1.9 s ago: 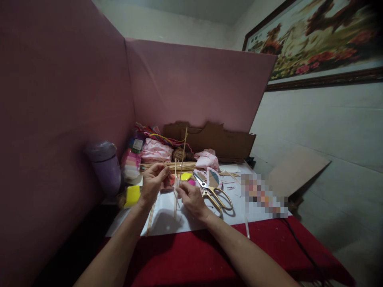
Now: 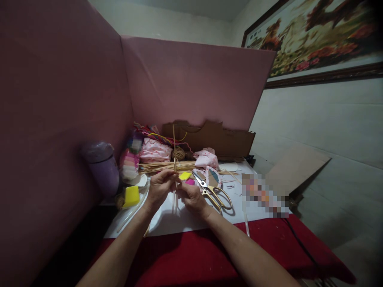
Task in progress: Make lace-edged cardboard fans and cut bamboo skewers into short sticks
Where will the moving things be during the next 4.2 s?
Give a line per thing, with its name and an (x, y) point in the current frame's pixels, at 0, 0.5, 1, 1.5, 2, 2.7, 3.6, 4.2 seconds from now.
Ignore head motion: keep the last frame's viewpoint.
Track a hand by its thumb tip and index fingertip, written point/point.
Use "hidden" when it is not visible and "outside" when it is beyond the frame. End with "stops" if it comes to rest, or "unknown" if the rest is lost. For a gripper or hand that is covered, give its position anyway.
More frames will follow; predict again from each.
gold-handled scissors: (211, 191) (211, 191) (211, 191) (206, 192) (226, 191) (212, 196) (209, 194) (213, 195)
long bamboo skewer: (175, 166) (176, 166) (175, 169) (174, 171) (173, 188) (179, 187) (179, 187) (185, 182)
short bamboo stick: (174, 189) (174, 190) (173, 191) (174, 190) (167, 213) (163, 213) (163, 214) hidden
left hand: (178, 176)/(178, 176) (180, 176)/(178, 178) (179, 174)/(180, 176) (178, 173)/(178, 176) (177, 176)/(180, 182) (183, 182)/(184, 192) (184, 183)/(185, 192) (190, 184)/(189, 190)
right hand: (180, 193)/(172, 193) (176, 199)/(177, 201) (177, 198)/(177, 201) (211, 199)/(206, 177) (222, 201)/(220, 192) (207, 203)/(205, 197) (206, 203)/(204, 196) (203, 204)/(205, 195)

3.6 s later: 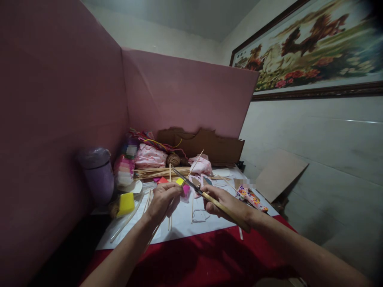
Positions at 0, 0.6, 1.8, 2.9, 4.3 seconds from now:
gold-handled scissors: (207, 197) (210, 198) (206, 204) (208, 206) (210, 197)
long bamboo skewer: (178, 192) (183, 187) stops
right hand: (204, 206)/(201, 200) (201, 207)/(202, 200) (197, 213)/(202, 208) (199, 220)/(203, 209) (194, 185)/(189, 178)

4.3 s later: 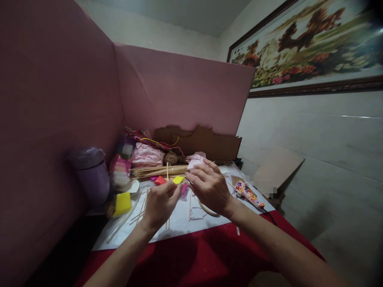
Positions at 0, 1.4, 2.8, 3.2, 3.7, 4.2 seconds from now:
long bamboo skewer: (179, 185) (174, 189) (145, 212) (143, 224) stops
long bamboo skewer: (168, 175) (168, 175) (168, 175) (169, 197) (169, 188) (179, 168)
short bamboo stick: hidden hidden hidden (149, 186) (162, 191) (161, 196)
left hand: (182, 187)/(178, 196) (179, 188)/(172, 197) (154, 186)/(151, 190) (155, 181)/(152, 187) (169, 176)/(167, 180) (170, 177)/(168, 179)
right hand: (191, 183)/(185, 177) (185, 188)/(188, 192) (180, 187)/(180, 190) (170, 194)/(172, 201) (171, 193)/(170, 199) (177, 185)/(177, 189)

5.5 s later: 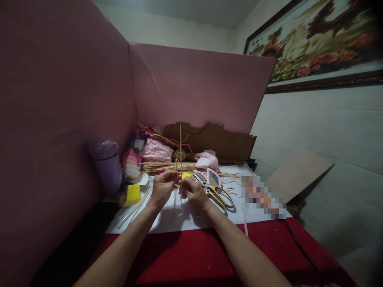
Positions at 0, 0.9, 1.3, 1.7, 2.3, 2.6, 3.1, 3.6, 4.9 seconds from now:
short bamboo stick: (176, 185) (176, 186) (175, 187) (176, 189) (177, 188) (177, 189) (178, 195) (177, 193) (176, 197)
left hand: (182, 177)/(179, 175) (183, 178)/(181, 177) (181, 179)/(179, 181) (182, 178)/(180, 179) (187, 179)/(184, 180) (186, 177)/(185, 180) (187, 166)/(187, 170) (182, 166)/(183, 171) (181, 166)/(181, 170)
right hand: (181, 188)/(182, 190) (182, 190)/(180, 191) (181, 194)/(180, 198) (180, 194)/(181, 198) (180, 198)/(181, 200) (180, 198)/(179, 201) (179, 199)/(181, 203) (180, 200)/(181, 202) (215, 201)/(210, 177)

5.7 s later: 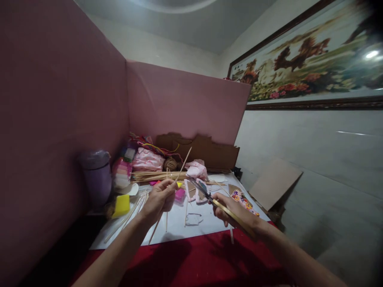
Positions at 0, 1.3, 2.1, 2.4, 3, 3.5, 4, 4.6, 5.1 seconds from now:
gold-handled scissors: (218, 205) (200, 201) (198, 201) stops
right hand: (209, 209)/(211, 206) (191, 205)/(194, 202) (189, 206)/(190, 200) (188, 207)/(190, 200) (189, 204)/(190, 200) (189, 204)/(190, 200) (187, 206)/(190, 200) (185, 206)/(189, 200) (185, 210)/(191, 202)

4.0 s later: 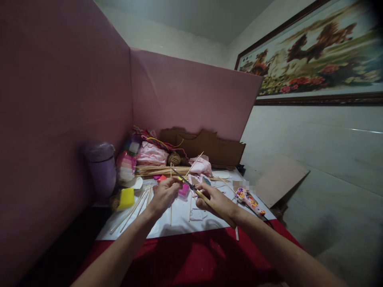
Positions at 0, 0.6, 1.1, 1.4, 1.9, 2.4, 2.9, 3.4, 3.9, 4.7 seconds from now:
gold-handled scissors: (204, 198) (204, 198) (203, 200) (202, 200) (202, 202) (204, 204) (205, 204) (207, 206) (208, 203) (200, 199)
long bamboo skewer: (181, 182) (180, 182) (182, 183) (180, 184) (181, 183) (182, 184) (182, 184) (180, 188) (167, 175) (183, 181)
left hand: (183, 184)/(183, 186) (183, 183)/(182, 186) (184, 184)/(182, 189) (183, 185)/(181, 192) (184, 183)/(180, 191) (184, 183)/(177, 191) (183, 185)/(180, 191) (184, 190)/(174, 193) (175, 174)/(170, 182) (185, 183)/(184, 193)
right hand: (194, 202)/(195, 196) (191, 202)/(195, 196) (191, 206)/(196, 198) (189, 206)/(196, 199) (191, 212)/(199, 202) (193, 215)/(200, 205) (195, 212)/(204, 207) (199, 221)/(205, 208) (196, 205)/(200, 200) (198, 181)/(197, 178)

